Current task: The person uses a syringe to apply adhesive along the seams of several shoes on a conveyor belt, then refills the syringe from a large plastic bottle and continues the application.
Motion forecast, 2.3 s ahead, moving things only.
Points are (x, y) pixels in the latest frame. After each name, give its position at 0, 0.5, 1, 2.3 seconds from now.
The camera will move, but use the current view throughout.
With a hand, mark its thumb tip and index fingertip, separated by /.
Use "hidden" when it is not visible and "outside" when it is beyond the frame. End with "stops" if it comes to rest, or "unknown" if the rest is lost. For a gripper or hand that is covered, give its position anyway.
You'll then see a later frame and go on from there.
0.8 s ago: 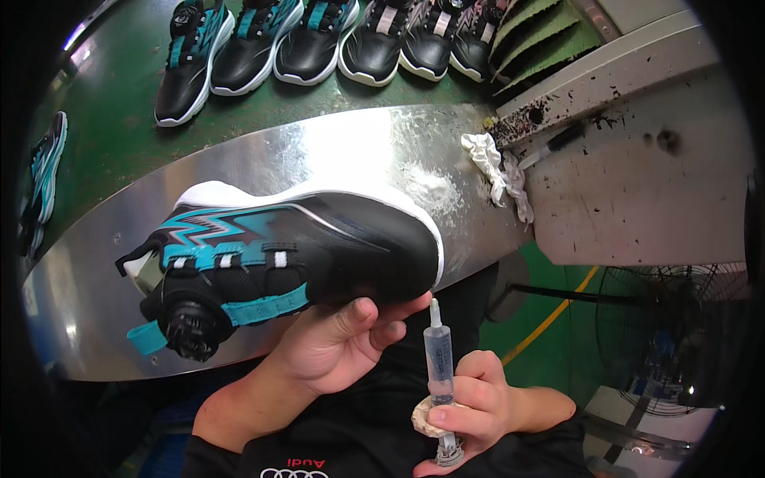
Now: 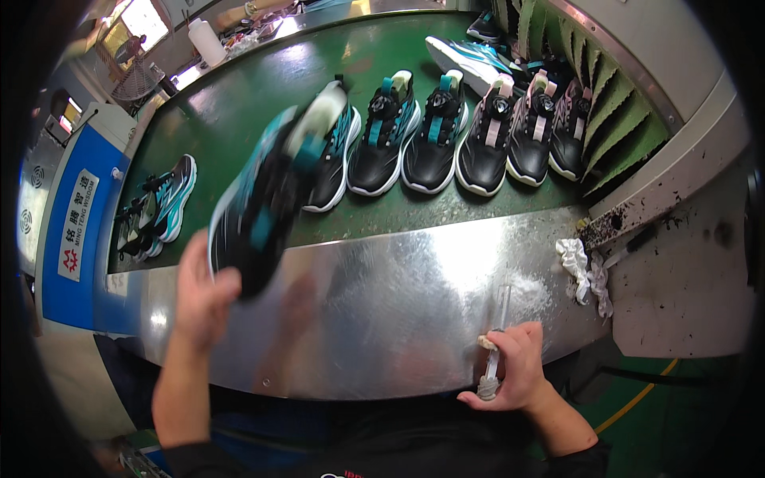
black and teal sneaker: (273, 191) (399, 44) stops
clear adhesive syringe: (495, 341) (498, 338) (493, 328) (514, 352)
black and teal sneaker: (172, 197) (172, 197) (178, 191) (337, 326)
left hand: (243, 283)/(240, 224) (188, 169)/(182, 170) (175, 197)/(160, 187) (271, 312)/(275, 242)
right hand: (461, 392)/(491, 336) (464, 390)/(498, 330) (454, 379)/(492, 324) (592, 445)/(538, 333)

